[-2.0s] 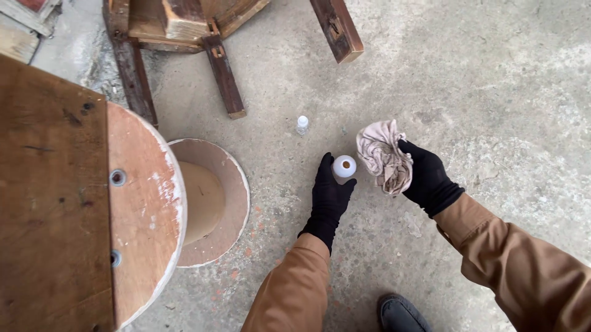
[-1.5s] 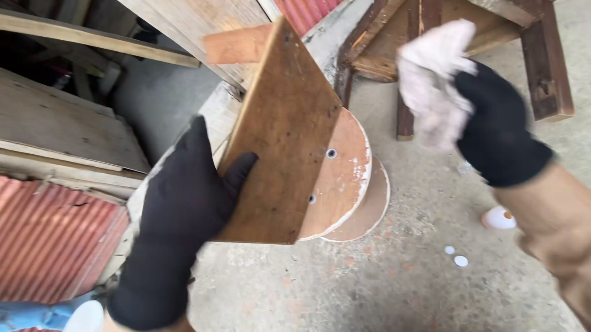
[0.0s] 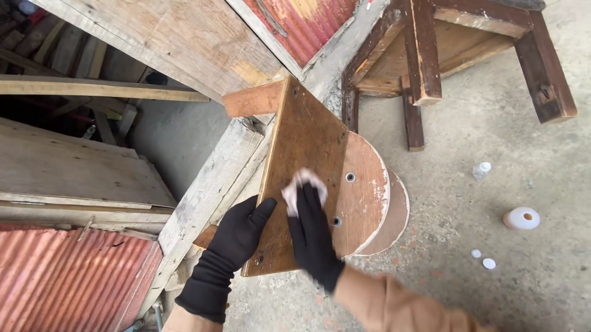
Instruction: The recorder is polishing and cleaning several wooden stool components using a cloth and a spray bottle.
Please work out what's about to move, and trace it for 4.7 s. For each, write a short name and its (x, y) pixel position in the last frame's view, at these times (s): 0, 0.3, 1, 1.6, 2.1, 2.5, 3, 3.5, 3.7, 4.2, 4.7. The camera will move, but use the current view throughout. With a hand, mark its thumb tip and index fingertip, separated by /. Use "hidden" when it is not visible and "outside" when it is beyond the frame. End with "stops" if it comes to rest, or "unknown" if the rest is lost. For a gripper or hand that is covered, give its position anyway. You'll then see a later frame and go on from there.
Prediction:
small light-brown wooden stool: (300, 168) (297, 175) (305, 168) (302, 185) (310, 166) (315, 162) (311, 161) (313, 154) (316, 154) (312, 156) (310, 161)
pale pink cloth: (303, 189) (328, 174) (295, 202) (290, 156) (286, 188) (287, 241) (279, 258) (276, 253) (273, 238) (281, 263) (297, 262)
left hand: (274, 203)/(271, 207) (276, 198)/(273, 205) (275, 204)/(275, 205) (273, 209)/(281, 207) (273, 206)/(281, 203) (277, 201)/(283, 203) (278, 209)/(281, 189) (282, 201)/(284, 183) (284, 195)/(292, 188) (280, 188)/(286, 185) (277, 192)/(284, 188)
right hand: (296, 212)/(299, 183) (315, 195)/(329, 172) (303, 178)/(304, 156) (289, 171)/(292, 145) (283, 206)/(284, 176) (282, 249)/(287, 216) (276, 271)/(277, 238) (274, 271)/(270, 249) (267, 278)/(264, 253) (281, 284)/(280, 254) (298, 291)/(292, 258)

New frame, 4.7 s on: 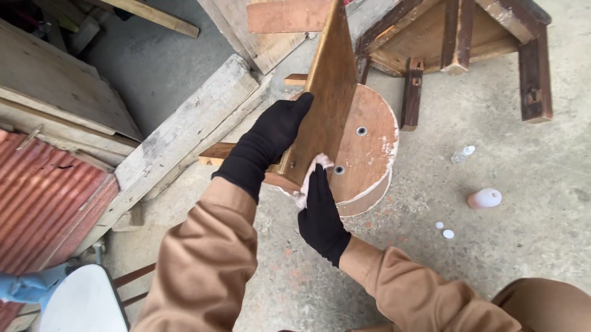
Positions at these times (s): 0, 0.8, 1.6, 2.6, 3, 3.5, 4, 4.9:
small light-brown wooden stool: (321, 101) (326, 100) (310, 105) (309, 144) (304, 125) (317, 153) (224, 132) (313, 188)
pale pink cloth: (312, 175) (352, 74) (322, 158) (288, 85) (283, 94) (345, 93) (383, 239) (383, 140)
left hand: (306, 106)/(308, 108) (316, 113)/(316, 94) (305, 120)/(310, 91) (317, 133)/(315, 132) (297, 137)/(298, 136) (295, 188)/(285, 183) (239, 221)/(239, 203) (268, 230)/(260, 207)
right hand: (304, 203)/(312, 168) (349, 59)/(344, 52) (316, 164)/(318, 147) (289, 76)/(286, 72) (282, 93)/(285, 93) (360, 77)/(363, 52) (362, 139)/(338, 102) (385, 178)/(366, 179)

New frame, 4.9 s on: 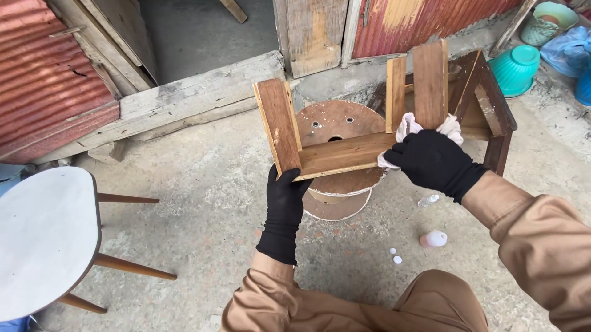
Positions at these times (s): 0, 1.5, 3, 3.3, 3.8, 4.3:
small light-brown wooden stool: (344, 152) (349, 146) (340, 147) (336, 146) (331, 146) (326, 149)
pale pink cloth: (411, 134) (394, 127) (392, 93) (383, 123) (400, 109) (396, 108)
left hand: (294, 172)/(289, 156) (298, 146)/(295, 159) (299, 128)/(293, 145) stops
right hand: (401, 163)/(387, 159) (393, 114)/(388, 116) (397, 67)/(394, 68) (399, 85)/(395, 92) (399, 64)/(403, 76) (452, 40)/(440, 39)

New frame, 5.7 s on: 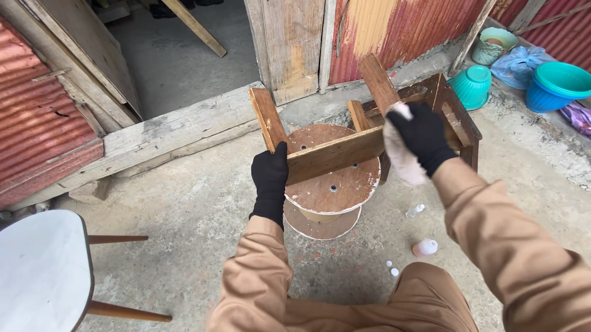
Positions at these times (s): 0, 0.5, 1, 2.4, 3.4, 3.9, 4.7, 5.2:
small light-brown wooden stool: (337, 152) (363, 145) (354, 146) (332, 169) (336, 170) (332, 154) (320, 154) (313, 150)
pale pink cloth: (400, 148) (305, 168) (285, 150) (376, 100) (412, 126) (417, 128) (411, 146) (414, 133)
left hand: (285, 145)/(281, 155) (285, 146)/(279, 154) (281, 150)/(279, 152) (280, 162)/(274, 175) (284, 180)/(279, 185) (284, 190)/(276, 184) (319, 213)/(306, 216) (381, 160)/(376, 150)
right hand: (396, 110)/(406, 109) (309, 153)/(310, 146) (295, 158)/(293, 144) (388, 118)/(373, 104) (400, 134)/(425, 111) (404, 142)/(425, 120) (406, 151)/(418, 133) (398, 140)/(411, 127)

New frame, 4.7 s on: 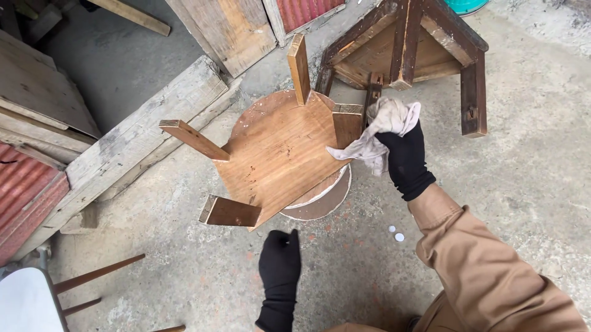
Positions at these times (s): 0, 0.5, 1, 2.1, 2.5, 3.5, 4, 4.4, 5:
small light-brown wooden stool: (282, 157) (280, 148) (280, 152) (278, 158) (276, 168) (252, 167) stops
pale pink cloth: (383, 126) (384, 110) (357, 111) (415, 107) (348, 157) (424, 155) (480, 215) (484, 205) (469, 212)
open plastic bottle of amber liquid: (430, 213) (430, 213) (430, 213) (430, 213) (430, 213) (430, 213) (430, 213) (430, 213) (440, 225)
left hand: (293, 227)/(281, 232) (356, 144)/(350, 131) (350, 149)/(348, 137) (356, 150)/(351, 139) (346, 152)/(345, 142) (335, 157)/(326, 131) (406, 231)/(401, 211) (409, 223)/(400, 205) (444, 237)/(436, 201)
right hand: (378, 136)/(391, 106) (365, 125)/(380, 102) (359, 133)/(363, 109) (411, 123)/(422, 106) (368, 166)/(352, 149) (427, 157)/(435, 149) (490, 194)/(479, 186) (485, 194)/(483, 187) (469, 215)/(473, 206)

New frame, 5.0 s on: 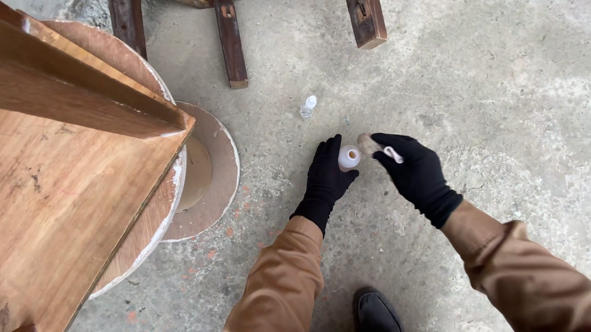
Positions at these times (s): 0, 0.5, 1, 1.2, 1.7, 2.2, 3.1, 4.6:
small light-brown wooden stool: (65, 194) (65, 194) (65, 194) (65, 194) (65, 194) (65, 194) (65, 194) (81, 144)
pale pink cloth: (376, 148) (372, 154) (357, 156) (366, 153) (391, 155) (385, 163) (394, 164) outside
open plastic bottle of amber liquid: (348, 159) (356, 162) (352, 161) (354, 158) (354, 158) (351, 180) (358, 162) (193, 329)
left hand: (355, 174)/(337, 135) (358, 172)/(349, 156) (360, 165)/(353, 155) (360, 167)/(352, 145) (359, 171)/(342, 141) (365, 181)/(351, 166) (361, 171)/(354, 147) (88, 130)/(83, 110)
right hand: (378, 154)/(379, 137) (372, 163)/(367, 144) (365, 160)/(361, 142) (371, 159)/(364, 142) (393, 140)/(386, 132) (378, 146)/(372, 141) (398, 142)/(387, 138) (29, 180)/outside

